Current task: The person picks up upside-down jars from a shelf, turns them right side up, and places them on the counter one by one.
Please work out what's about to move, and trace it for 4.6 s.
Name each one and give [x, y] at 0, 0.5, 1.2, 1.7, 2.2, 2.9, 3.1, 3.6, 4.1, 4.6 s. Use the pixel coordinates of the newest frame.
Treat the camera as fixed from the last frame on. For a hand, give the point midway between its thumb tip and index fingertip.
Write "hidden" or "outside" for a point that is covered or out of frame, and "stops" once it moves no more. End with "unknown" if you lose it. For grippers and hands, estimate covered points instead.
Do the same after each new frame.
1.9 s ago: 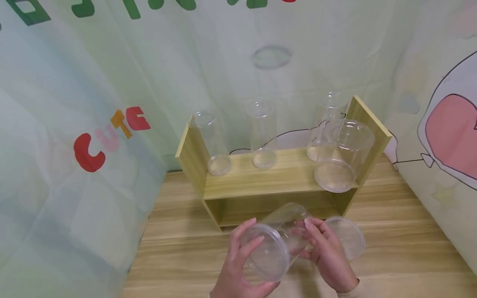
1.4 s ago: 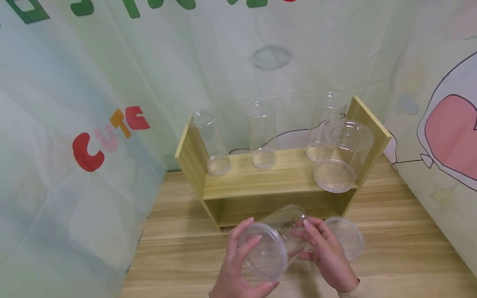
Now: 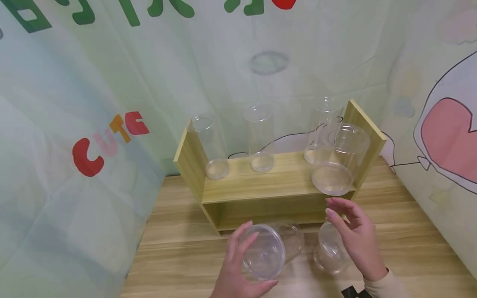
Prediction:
left hand: [258, 257] [261, 258] [261, 258] [264, 255] [270, 253] [274, 250] [275, 249] [277, 247] [278, 246] [276, 241]
right hand: [319, 204] [350, 186] [374, 156] [376, 140] [373, 134] [368, 136] stops

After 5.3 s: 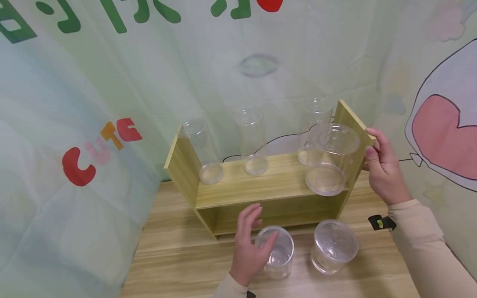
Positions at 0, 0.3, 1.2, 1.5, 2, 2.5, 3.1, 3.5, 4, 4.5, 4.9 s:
clear plastic jar with lid: [332, 160] [332, 160] [332, 160] [332, 160] [332, 160] [332, 161] [330, 161] [324, 160] [316, 162] [308, 166] [305, 171]
left hand: [261, 218] [262, 211] [291, 176] [300, 169] [316, 159] [325, 154] [321, 158] [313, 159] [301, 161] [285, 162] [276, 164]

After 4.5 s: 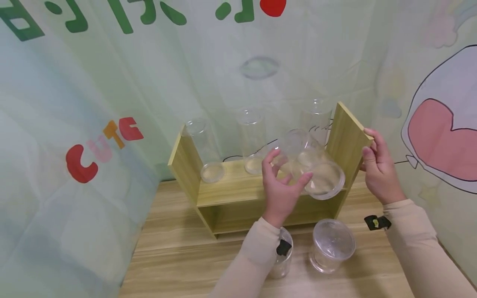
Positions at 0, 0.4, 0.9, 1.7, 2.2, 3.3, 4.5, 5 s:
clear plastic jar with lid: [309, 165] [306, 170] [303, 175] [297, 181] [292, 182] [282, 183] [276, 202] [261, 215]
left hand: [287, 160] [277, 163] [268, 167] [263, 172] [259, 174] [248, 180] [237, 197] [228, 214]
right hand: [352, 138] [352, 137] [352, 137] [355, 139] [352, 151] [312, 192] [297, 211] [280, 221]

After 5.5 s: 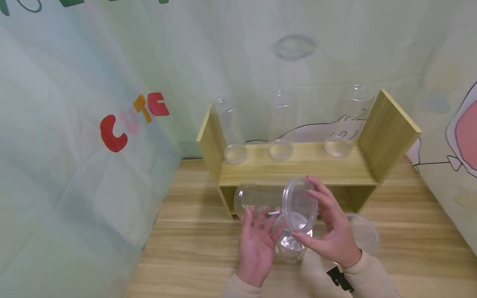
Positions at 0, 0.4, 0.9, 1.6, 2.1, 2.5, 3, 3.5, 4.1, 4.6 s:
clear plastic jar with lid: [277, 204] [272, 205] [268, 205] [263, 212] [255, 219] [250, 224] [251, 228] [253, 231] [250, 232] [246, 233]
left hand: [243, 206] [240, 208] [209, 197] [191, 158] [194, 144] [197, 143] stops
right hand: [292, 210] [283, 215] [280, 217] [269, 219] [253, 222] [243, 228] [240, 231] [242, 233] [238, 234] [235, 235]

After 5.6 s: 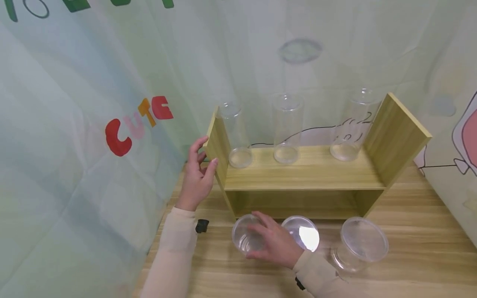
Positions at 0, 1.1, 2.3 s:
right hand: [239, 240] [245, 229] [323, 152]

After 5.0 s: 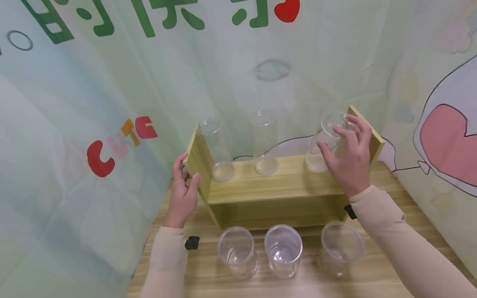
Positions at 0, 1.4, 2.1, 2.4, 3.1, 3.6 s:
tall clear plastic jar with lid: [329, 143] [355, 172] [355, 193] [358, 199] [355, 212] [353, 218]
right hand: [316, 136] [366, 162] [372, 180] [376, 189] [373, 201] [370, 206]

